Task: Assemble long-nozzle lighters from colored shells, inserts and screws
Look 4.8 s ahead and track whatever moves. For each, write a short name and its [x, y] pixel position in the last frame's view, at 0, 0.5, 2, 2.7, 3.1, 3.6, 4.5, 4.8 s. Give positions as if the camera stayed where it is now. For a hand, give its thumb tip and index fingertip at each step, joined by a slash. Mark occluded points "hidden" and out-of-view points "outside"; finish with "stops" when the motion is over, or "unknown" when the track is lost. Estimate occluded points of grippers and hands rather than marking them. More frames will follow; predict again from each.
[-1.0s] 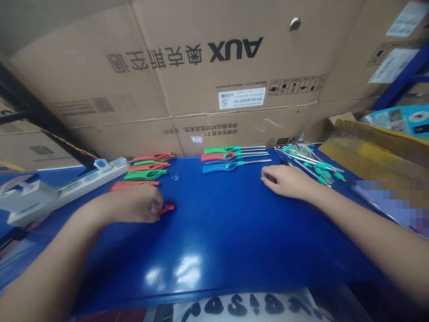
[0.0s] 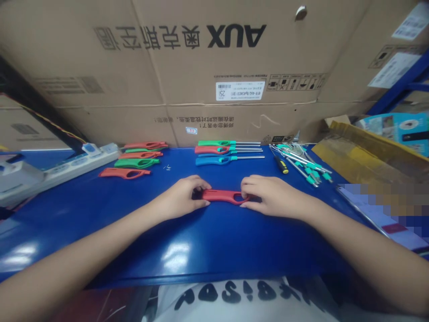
red lighter shell cover half: [223, 195] [223, 187] [219, 190] [201, 181] stops
red lighter shell base half: [223, 198] [223, 195] [224, 207] [224, 205] [222, 203] [204, 195] stops
metal nozzle tube with green collar and wires: hidden hidden hidden hidden hidden [254, 159] [236, 186] [235, 189]
left hand: [209, 201]/[212, 190] [210, 201]/[211, 185] [207, 202]/[214, 199] [210, 205]/[216, 192] [210, 209]/[218, 201] [195, 199]/[201, 192] [204, 182]/[205, 179] [206, 189]/[208, 185]
right hand: [243, 205]/[246, 201] [243, 188]/[247, 190] [239, 202]/[237, 200] [292, 157]/[293, 153] [294, 156]/[293, 154] [259, 166]/[257, 164] [241, 188]/[236, 186] [240, 194]/[236, 192]

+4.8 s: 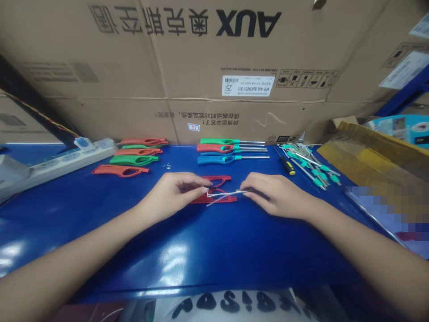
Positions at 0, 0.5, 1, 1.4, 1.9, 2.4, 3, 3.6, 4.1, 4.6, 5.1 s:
red lighter shell base half: [206, 199] [207, 197] [207, 197] [209, 197] [210, 196] [211, 198] [211, 202] [218, 202] stops
metal nozzle tube with green collar and wires: [242, 191] [239, 197] [238, 199] [240, 199] [242, 199] [242, 198] [250, 198] [258, 195] stops
left hand: [211, 190]/[213, 185] [205, 193]/[214, 193] [205, 194]/[212, 195] [207, 195]/[212, 195] [210, 193]/[215, 192] [207, 202]/[214, 200] [211, 208]/[221, 200] [213, 211]/[226, 209] stops
right hand: [247, 195]/[242, 194] [243, 198]/[236, 197] [243, 200]/[240, 200] [246, 200]/[247, 203] [247, 199]/[247, 202] [248, 199]/[249, 203] [241, 208]/[232, 200] [237, 208]/[233, 205] [237, 208]/[231, 206] [237, 208]/[233, 206] [240, 208]/[239, 207]

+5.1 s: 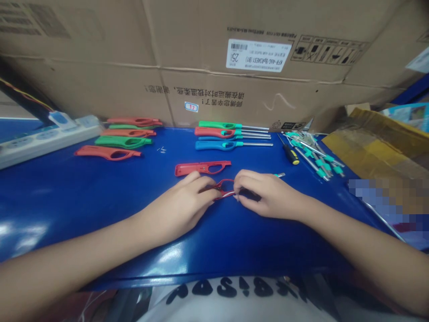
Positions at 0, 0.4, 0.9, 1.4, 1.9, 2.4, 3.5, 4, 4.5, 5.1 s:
right hand: [240, 197]/[238, 196] [236, 194]/[231, 194] [237, 192]/[230, 194] [237, 192]/[236, 194] [239, 193]/[234, 195] [239, 194]/[235, 195] [241, 196]/[233, 194] [242, 196]/[234, 194] [242, 196]/[235, 193] [242, 196]/[231, 191]

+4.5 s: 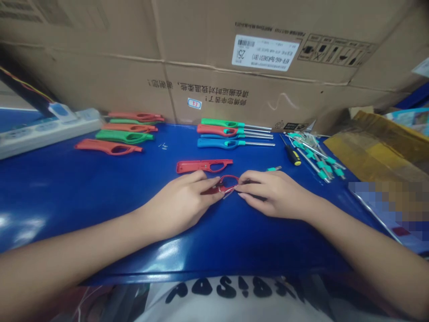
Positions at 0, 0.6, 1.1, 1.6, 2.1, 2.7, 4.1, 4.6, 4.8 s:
metal nozzle tube with green collar and wires: [258, 177] [259, 174] [258, 181] [266, 186] stops
small green trigger insert: hidden hidden hidden hidden [308, 137] [242, 172] [229, 191] stops
right hand: [244, 195]/[236, 192] [244, 195]/[233, 190] [249, 180]/[237, 172] [316, 157]/[308, 151] [301, 144]/[300, 142] [248, 175]/[249, 177] [244, 192]/[238, 194] stops

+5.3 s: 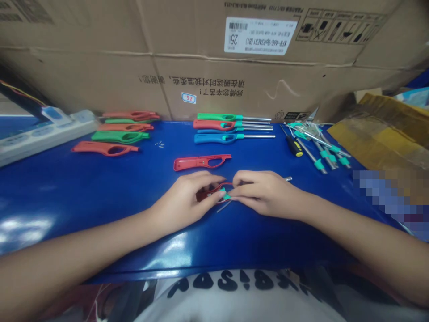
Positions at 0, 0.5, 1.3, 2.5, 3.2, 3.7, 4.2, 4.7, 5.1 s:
red lighter shell base half: [211, 191] [211, 191] [212, 190] [218, 188] [216, 188] [217, 189] [219, 187] [215, 188] [215, 188]
metal nozzle tube with green collar and wires: [265, 184] [246, 190] [260, 179] hidden hidden [248, 182] [270, 183] stops
left hand: [225, 195]/[228, 183] [220, 194]/[227, 186] [220, 189]/[226, 177] [214, 201]/[226, 192] [213, 202]/[230, 192] [216, 202]/[231, 193] [214, 200]/[229, 188] [212, 200]/[226, 192] [211, 196]/[228, 190]
right hand: [236, 197]/[231, 198] [236, 199]/[238, 192] [238, 197]/[237, 196] [240, 195]/[236, 191] [242, 195]/[238, 191] [248, 176]/[241, 172] [307, 141]/[304, 135] [306, 141]/[305, 138] [311, 138]/[308, 129]

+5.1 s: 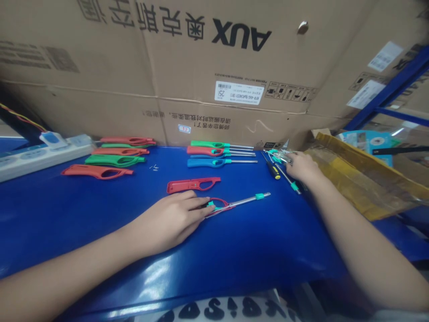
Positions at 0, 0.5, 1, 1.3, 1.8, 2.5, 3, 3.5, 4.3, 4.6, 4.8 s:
clear plastic fuel tank insert: hidden [287, 158] [222, 185] [205, 195] [203, 197] [206, 204] [205, 206] [205, 207] [204, 209] stops
left hand: [202, 217]/[218, 211] [203, 217]/[217, 209] [216, 205]/[221, 190] [212, 199]/[213, 200] [213, 200]/[206, 202] [212, 214]/[213, 205] [212, 214]/[212, 207] [212, 215]/[213, 209] stops
right hand: [286, 164]/[284, 156] [282, 161]/[284, 160] [218, 200]/[225, 199] [211, 220]/[210, 210] [222, 212]/[222, 213] [222, 203]/[222, 204] [223, 202]/[224, 205] [223, 202]/[224, 205] [222, 205]/[222, 209] stops

